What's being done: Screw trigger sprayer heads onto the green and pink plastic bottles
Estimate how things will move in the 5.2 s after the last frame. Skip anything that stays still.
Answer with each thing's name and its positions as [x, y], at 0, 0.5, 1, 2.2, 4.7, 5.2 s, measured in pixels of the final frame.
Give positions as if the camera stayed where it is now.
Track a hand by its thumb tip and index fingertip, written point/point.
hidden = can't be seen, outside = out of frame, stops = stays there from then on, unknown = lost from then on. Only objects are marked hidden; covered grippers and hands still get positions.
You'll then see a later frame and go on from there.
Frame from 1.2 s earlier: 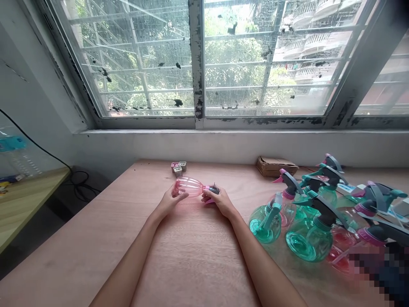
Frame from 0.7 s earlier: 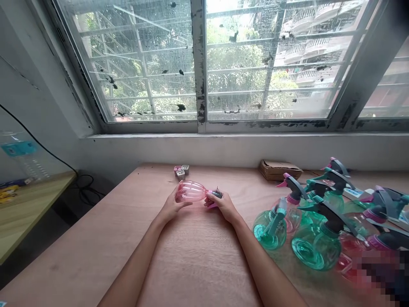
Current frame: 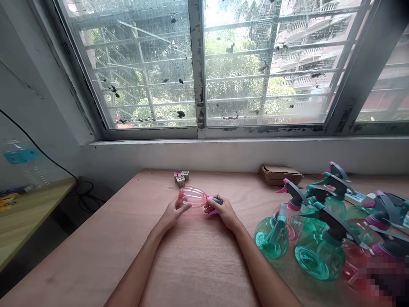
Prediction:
pink spray bottle with grey and pink trigger head: [197, 199] [198, 198] [198, 198] [196, 200] [251, 203] [251, 203]
right hand: [208, 199]/[208, 201] [208, 198]/[207, 201] [209, 198]/[207, 201] [213, 192]/[212, 195] unknown

